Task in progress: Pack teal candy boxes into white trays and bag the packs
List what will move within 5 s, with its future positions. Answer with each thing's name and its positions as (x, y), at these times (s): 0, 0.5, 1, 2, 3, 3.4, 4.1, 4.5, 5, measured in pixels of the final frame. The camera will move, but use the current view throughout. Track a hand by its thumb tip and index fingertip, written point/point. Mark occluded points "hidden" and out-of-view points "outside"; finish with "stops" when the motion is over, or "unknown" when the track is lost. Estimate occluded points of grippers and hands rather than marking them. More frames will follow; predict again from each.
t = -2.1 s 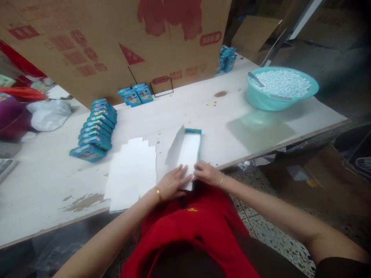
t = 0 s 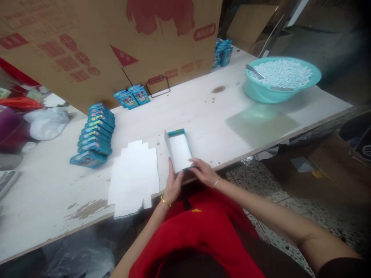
teal and white cardboard tray: (180, 151) (179, 150) (180, 150) (183, 156) (188, 154) (186, 154) (174, 153) (172, 155) (170, 156)
left hand: (182, 172)/(169, 158) (176, 166)/(173, 161) (176, 166)/(174, 160) (174, 168)/(173, 159) (181, 167)/(182, 167) (186, 168)/(185, 169) (91, 166)/(77, 144) (104, 158)/(88, 142) (99, 162)/(86, 144)
right hand: (192, 169)/(189, 163) (190, 167)/(188, 158) (187, 172)/(184, 168) (202, 166)/(204, 170) (202, 158)/(200, 162) (199, 155)/(199, 157) (175, 157)/(182, 140) unknown

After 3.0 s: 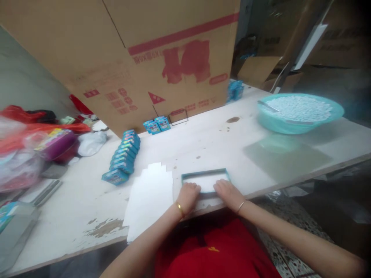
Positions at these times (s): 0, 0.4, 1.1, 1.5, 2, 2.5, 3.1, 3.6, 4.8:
teal and white cardboard tray: (206, 181) (203, 181) (189, 178) (187, 179) (185, 180) (185, 179) (186, 184) (183, 180) (184, 182)
bunch of teal candy boxes: (118, 170) (118, 170) (118, 170) (124, 168) (125, 171) (124, 166) (184, 164) (180, 159) (180, 159)
bunch of teal candy boxes: (126, 152) (126, 152) (126, 152) (126, 152) (126, 152) (126, 152) (126, 152) (129, 152) (127, 167)
left hand: (198, 194)/(198, 195) (203, 196)/(202, 197) (119, 182)/(113, 162) (130, 176)/(121, 161) (126, 180)/(120, 163) (130, 172)/(117, 159) (186, 176)/(181, 153) (126, 164)/(124, 143) (132, 174)/(115, 160)
right hand: (220, 188)/(218, 192) (216, 184)/(217, 186) (193, 182)/(200, 167) unknown

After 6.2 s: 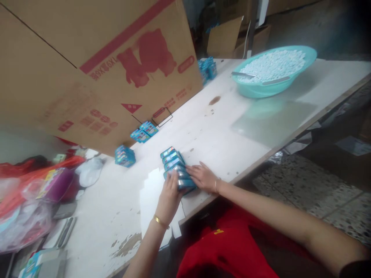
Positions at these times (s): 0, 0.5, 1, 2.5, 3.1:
bunch of teal candy boxes: (183, 179) (181, 179) (179, 180) (175, 181) (175, 181)
clear plastic bag: hidden hidden hidden (226, 133) (229, 143)
left hand: (184, 188)/(178, 170) (180, 187)/(181, 172) (188, 194)/(174, 174) (219, 160)/(215, 156) (219, 157)/(215, 164)
right hand: (192, 178)/(185, 171) (192, 184)/(186, 173) (189, 185)/(184, 169) (224, 143)/(226, 145) (213, 171)/(212, 155)

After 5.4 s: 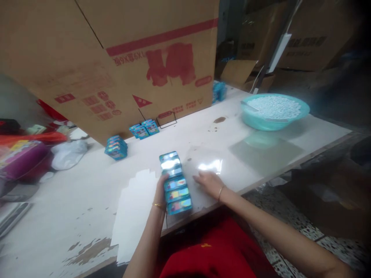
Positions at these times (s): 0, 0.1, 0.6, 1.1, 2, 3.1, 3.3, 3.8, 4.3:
teal and white cardboard tray: (176, 185) (168, 195) (188, 220) (196, 213) (192, 205) (192, 205) (192, 205) (190, 205) (188, 208)
bunch of teal candy boxes: (171, 164) (165, 172) (194, 193) (201, 187) (194, 183) (194, 183) (194, 183) (190, 185) (183, 188)
bunch of teal candy boxes: (178, 195) (169, 210) (185, 238) (192, 230) (189, 220) (189, 220) (189, 220) (190, 223) (193, 224)
clear plastic bag: (206, 170) (206, 167) (206, 171) (206, 162) (204, 156) (197, 157) (196, 160) (191, 188) (186, 204)
left hand: (167, 176)/(174, 176) (163, 182)/(170, 182) (189, 202)/(192, 199) (197, 195)/(197, 186) (187, 167)/(187, 170) (183, 175)/(180, 181) (182, 175)/(180, 181) (176, 210)/(173, 218) (185, 242)/(182, 254)
right hand: (199, 181)/(194, 179) (202, 180)/(197, 179) (205, 180)/(199, 181) (205, 174)/(199, 172) (210, 169)/(211, 173) (210, 177)/(210, 181) (210, 181)/(213, 185) (205, 211)/(207, 215) (208, 231)/(213, 235)

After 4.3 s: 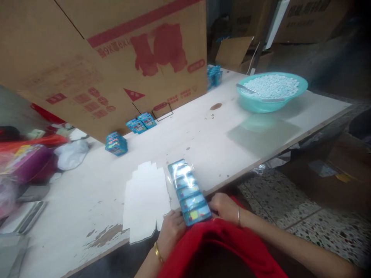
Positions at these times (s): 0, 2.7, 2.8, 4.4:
teal and white cardboard tray: (188, 193) outside outside hidden
clear plastic bag: (187, 189) outside outside hidden

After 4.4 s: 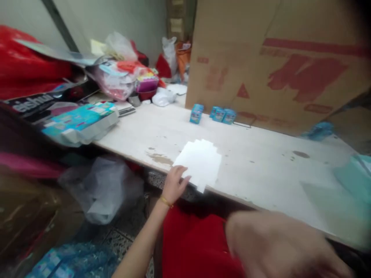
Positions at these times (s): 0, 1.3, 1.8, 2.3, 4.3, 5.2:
white cardboard tray blank: (199, 162) (233, 133) (255, 173) (260, 179) (265, 168) (266, 167)
left hand: (187, 179)/(187, 171) (217, 138)/(215, 143) (246, 210)/(251, 190) (239, 186)/(236, 189) unknown
right hand: (264, 250)/(236, 231) (258, 187)/(260, 176) (275, 211)/(268, 200) (275, 203)/(269, 202) (265, 195)/(260, 182) (261, 193)/(268, 182)

